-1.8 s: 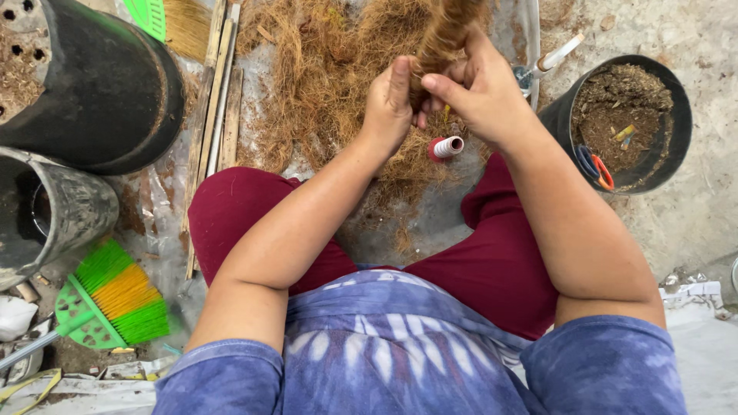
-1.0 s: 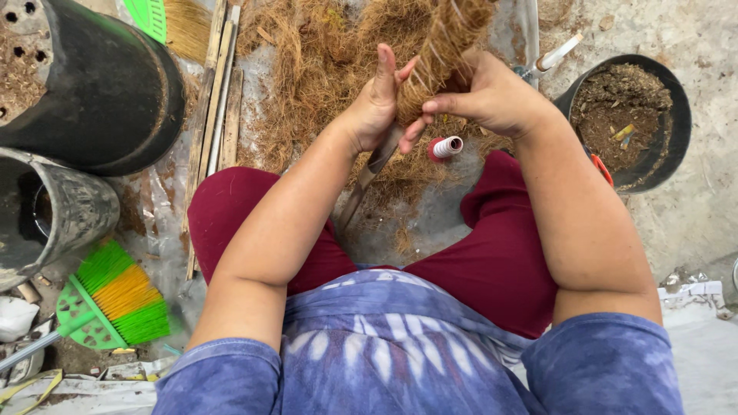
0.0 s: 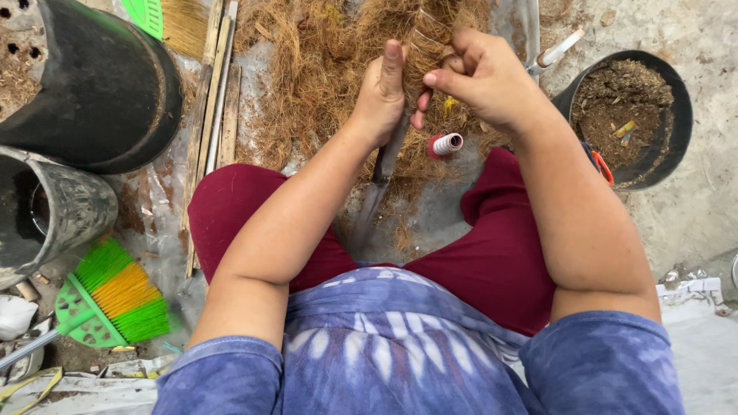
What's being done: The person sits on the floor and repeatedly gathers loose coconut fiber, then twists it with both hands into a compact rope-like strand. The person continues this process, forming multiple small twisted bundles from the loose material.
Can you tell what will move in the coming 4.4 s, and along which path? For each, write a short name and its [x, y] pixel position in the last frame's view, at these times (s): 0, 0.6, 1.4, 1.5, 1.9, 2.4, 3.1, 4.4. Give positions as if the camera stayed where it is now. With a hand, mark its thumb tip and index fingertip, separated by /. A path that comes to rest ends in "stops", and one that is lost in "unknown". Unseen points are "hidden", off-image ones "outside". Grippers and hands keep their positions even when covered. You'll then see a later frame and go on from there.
bamboo stake wrapped in coconut fiber: [419, 69] [421, 95] [488, 127] [493, 131] [500, 128] [485, 118] [469, 100] [465, 92]
clump of loose coconut fiber: hidden hidden [352, 130] [353, 132] [369, 146] [361, 99] [375, 93] [373, 82]
left hand: [389, 49]/[430, 74] [399, 62]/[434, 71] [355, 132]/[333, 125] [358, 130]/[333, 129] [378, 149]/[360, 148] [374, 103]/[361, 88] [363, 75]/[372, 68] [346, 50]/[346, 39]
right hand: [428, 75]/[430, 58] [433, 90]/[423, 76] [487, 142]/[500, 144] [488, 152]/[500, 154] [491, 155]/[502, 154] [481, 136]/[488, 131] [466, 124]/[472, 121] [460, 120]/[476, 122]

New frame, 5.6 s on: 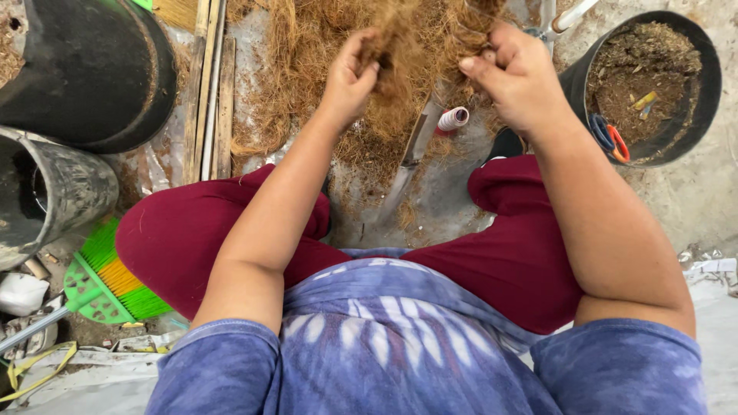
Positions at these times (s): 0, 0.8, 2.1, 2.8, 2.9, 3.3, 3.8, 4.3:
bamboo stake wrapped in coconut fiber: [459, 52] [447, 33] [435, 43] [451, 52] [453, 54] [466, 63] [474, 73] [471, 67]
clump of loose coconut fiber: [395, 60] [395, 57] [390, 74] [375, 69] [368, 70] [361, 79] [358, 127] [354, 110]
left hand: [377, 66]/[384, 26] [377, 55]/[394, 72] [380, 65]/[388, 69] [357, 45]/[356, 23] [346, 39]/[343, 15] [337, 39]/[324, 34] [341, 133]/[341, 125] [336, 133]/[335, 125]
right hand: [465, 65]/[466, 55] [468, 15]/[477, 23] [448, 33]/[444, 12] [458, 46]/[455, 34] [462, 49]/[456, 35] [472, 60]/[480, 57] [486, 75]/[499, 73] [471, 77]/[473, 68]

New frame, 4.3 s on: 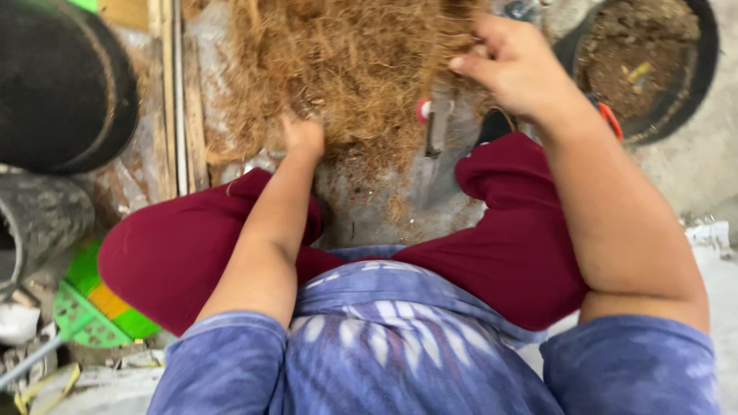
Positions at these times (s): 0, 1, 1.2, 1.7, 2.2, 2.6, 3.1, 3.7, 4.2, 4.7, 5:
bamboo stake wrapped in coconut fiber: [453, 52] [432, 15] [420, 14] [418, 13] [402, 15] [405, 16] [411, 26] [442, 35] [459, 15] [463, 7] [446, 20]
clump of loose coconut fiber: [334, 98] [324, 62] [323, 46] [348, 32] outside [358, 29] [361, 24] [379, 25] [395, 24] [403, 42] [406, 16]
left hand: [318, 124]/[316, 115] [286, 77]/[272, 14] [300, 72]/[282, 11] [325, 44]/[315, 16] [333, 44]/[331, 21] [355, 64]/[357, 59] [373, 72]/[371, 59] [364, 39]/[370, 24] [369, 41]/[397, 57] [366, 54]/[400, 42] [397, 64]/[398, 38]
right hand: [454, 63]/[455, 53] [441, 16]/[437, 0] [431, 15]/outside [427, 20]/outside [410, 15]/[412, 0] [414, 11]/outside [422, 25]/[418, 4] [447, 42]/[447, 20] [480, 1]/outside outside outside

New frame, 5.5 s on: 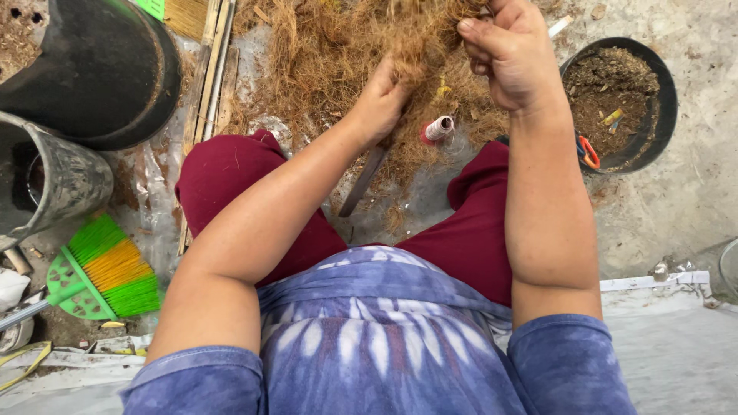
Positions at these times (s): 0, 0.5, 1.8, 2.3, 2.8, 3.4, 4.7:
bamboo stake wrapped in coconut fiber: [429, 58] [426, 65] [401, 75] [392, 81] [414, 83] [423, 73] [411, 67]
clump of loose coconut fiber: [420, 48] [424, 57] [403, 86] [397, 93] [408, 93] [425, 84] [412, 76]
left hand: [421, 72]/[408, 46] [426, 72]/[434, 60] [383, 47]/[406, 51] [371, 48]/[404, 58] [358, 20]/[378, 57] [423, 74]/[430, 53] [412, 48]/[427, 49]
right hand: [462, 25]/[462, 5] [453, 34]/[453, 5] [405, 65]/[408, 13] [395, 67]/[426, 79] [420, 55]/[415, 48] [432, 43]/[431, 25] [415, 64]/[417, 28]

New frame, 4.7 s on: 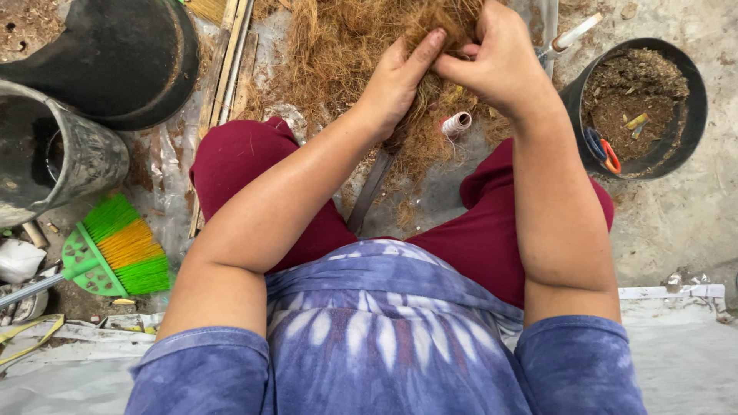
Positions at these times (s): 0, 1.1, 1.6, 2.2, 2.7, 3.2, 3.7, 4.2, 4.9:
left hand: [435, 40]/[450, 41] [437, 42]/[434, 30] [450, 49]/[449, 41] [367, 2]/[433, 5] [432, 30]/[444, 19] [446, 41]/[438, 6] [443, 48]/[452, 28] [407, 23]/[439, 33] [448, 73]/[452, 50]
right hand: [436, 56]/[442, 19] outside/[504, 14] [441, 60]/[494, 25] [442, 40]/outside [446, 45]/[448, 18] [441, 29]/[441, 3] [437, 33]/[434, 17] [452, 21]/outside [458, 22]/[456, 9]

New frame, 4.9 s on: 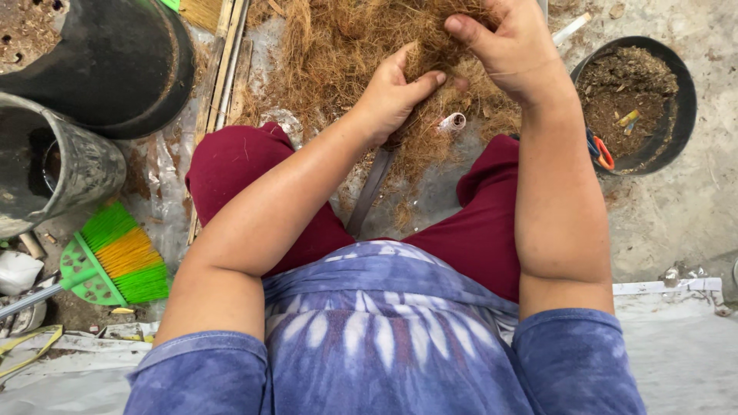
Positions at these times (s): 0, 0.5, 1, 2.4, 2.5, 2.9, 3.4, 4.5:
bamboo stake wrapped in coconut fiber: [429, 60] [429, 59] [428, 62] [423, 57] [421, 57] [416, 52] [429, 53] [446, 62]
thin white thread: hidden hidden hidden [457, 15] [462, 9] [450, 17] outside hidden
left hand: [442, 75]/[445, 53] [376, 24]/[445, 68] [432, 54]/[434, 68] [438, 50]/[436, 51] [431, 47]/[430, 38] [426, 47]/[435, 43] [423, 46]/[435, 64] [433, 55]/[455, 40]
right hand: [450, 24]/[447, 12] [445, 33]/[439, 8] [440, 35]/[436, 16] [456, 40]/[485, 28] [465, 25]/[496, 10] [440, 47]/[471, 34] [451, 30]/outside [456, 48]/[450, 21]

